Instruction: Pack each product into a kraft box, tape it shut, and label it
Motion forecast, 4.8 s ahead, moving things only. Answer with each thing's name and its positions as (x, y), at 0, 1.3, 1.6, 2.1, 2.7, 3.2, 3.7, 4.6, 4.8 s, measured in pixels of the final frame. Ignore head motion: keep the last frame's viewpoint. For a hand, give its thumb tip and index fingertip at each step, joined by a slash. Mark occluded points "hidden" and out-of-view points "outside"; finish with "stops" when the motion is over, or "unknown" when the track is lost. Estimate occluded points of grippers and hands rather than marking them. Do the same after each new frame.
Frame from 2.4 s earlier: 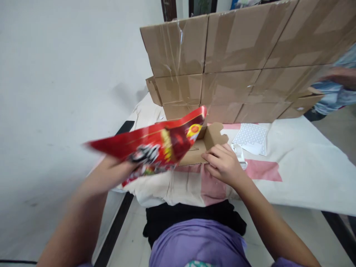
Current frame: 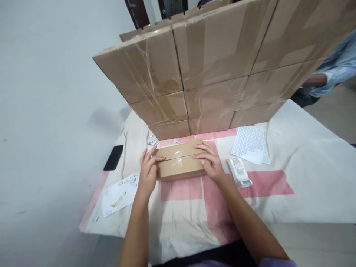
left hand: (158, 164)/(165, 161) (226, 197)/(235, 199) (246, 187)/(243, 154) (244, 189)/(246, 160) (248, 193)/(243, 158) (250, 191)/(242, 157) stops
right hand: (202, 160)/(195, 160) (252, 175)/(245, 180) (255, 176)/(246, 180) (248, 181)/(249, 186) (254, 195)/(256, 204) (245, 188)/(258, 201) stops

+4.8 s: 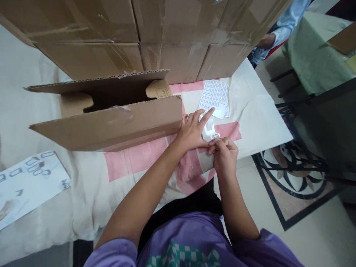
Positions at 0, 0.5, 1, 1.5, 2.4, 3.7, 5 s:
small kraft box: (113, 113) (113, 113) (113, 113) (113, 113) (113, 113) (113, 113) (123, 101)
left hand: (215, 144)/(212, 110) (215, 142)/(212, 110) (215, 142)/(212, 110) (214, 142)/(212, 110) (215, 143)/(211, 110) (217, 138)/(217, 135) (57, 16)/(82, 45)
right hand: (215, 139)/(224, 150) (215, 138)/(223, 150) (214, 139)/(222, 150) (214, 139)/(222, 151) (214, 142)/(221, 155) (210, 146)/(214, 150) (162, 93)/(145, 84)

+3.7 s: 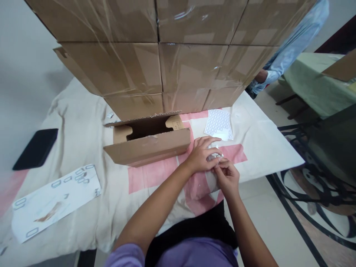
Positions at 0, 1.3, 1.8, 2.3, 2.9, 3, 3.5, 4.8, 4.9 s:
small kraft box: (147, 141) (150, 131) (153, 130) (155, 129) stops
piece of clear tape: hidden (140, 110) (143, 121) (145, 125) (150, 131) stops
left hand: (220, 158)/(221, 156) (135, 100)/(140, 108) (138, 117)/(139, 121) (142, 122)/(142, 118) (146, 129)/(149, 113) (146, 128)/(149, 114) (148, 132)/(152, 115) (148, 133)/(155, 119) (148, 132)/(154, 119)
right hand: (215, 166)/(219, 170) (177, 125)/(166, 120) (180, 134)/(169, 128) stops

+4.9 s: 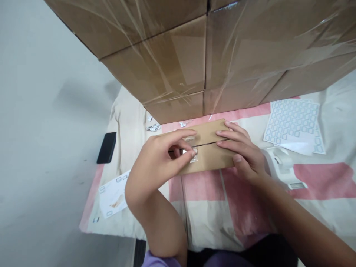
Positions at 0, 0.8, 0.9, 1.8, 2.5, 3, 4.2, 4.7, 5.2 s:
left hand: (190, 153)/(197, 135) (197, 140)/(194, 131) (193, 136)/(191, 131) (193, 147)/(186, 130) (193, 148)/(187, 135) (191, 152)/(194, 131) (188, 151)/(196, 132) (193, 150)/(201, 134) (193, 153)/(198, 138)

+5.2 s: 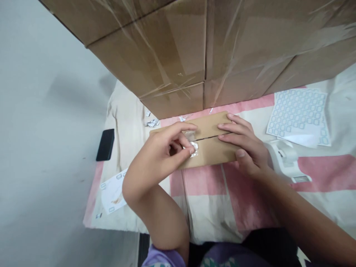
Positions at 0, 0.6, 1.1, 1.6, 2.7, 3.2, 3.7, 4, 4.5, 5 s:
piece of clear tape: (194, 148) (194, 150) (194, 149) (195, 152) (195, 144) (192, 143) (196, 141) (195, 142) (195, 139) (194, 147)
left hand: (193, 148)/(198, 132) (193, 148)/(197, 129) (192, 145)/(196, 126) (198, 150)/(195, 133) (185, 145)/(199, 132) (189, 142)/(196, 132) (192, 131)/(196, 136) (193, 125)/(195, 118) (196, 136)/(203, 121) (190, 122)/(198, 111)
right hand: (234, 151)/(217, 139) (234, 152)/(218, 140) (234, 153)/(219, 139) (234, 152)/(218, 139) (235, 151)/(218, 138) (233, 150)/(217, 138) (232, 149)/(219, 137) (232, 150)/(218, 138) (234, 148)/(219, 139) (304, 126)/(299, 111)

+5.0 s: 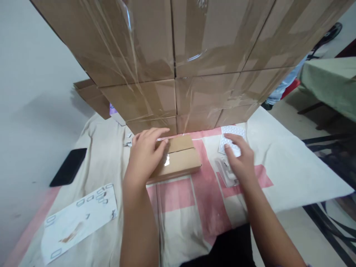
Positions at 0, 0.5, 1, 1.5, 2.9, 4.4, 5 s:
left hand: (164, 140)/(170, 133) (245, 154)/(246, 147) (228, 149)/(222, 140) (233, 146)/(224, 139) (229, 145)/(235, 139) (222, 137)/(224, 137) (206, 132)/(206, 133)
right hand: (225, 144)/(223, 136) (229, 141)/(238, 133) (236, 140)/(241, 134) (239, 139)/(242, 135) (232, 144)/(234, 129) (235, 144)/(237, 128) unknown

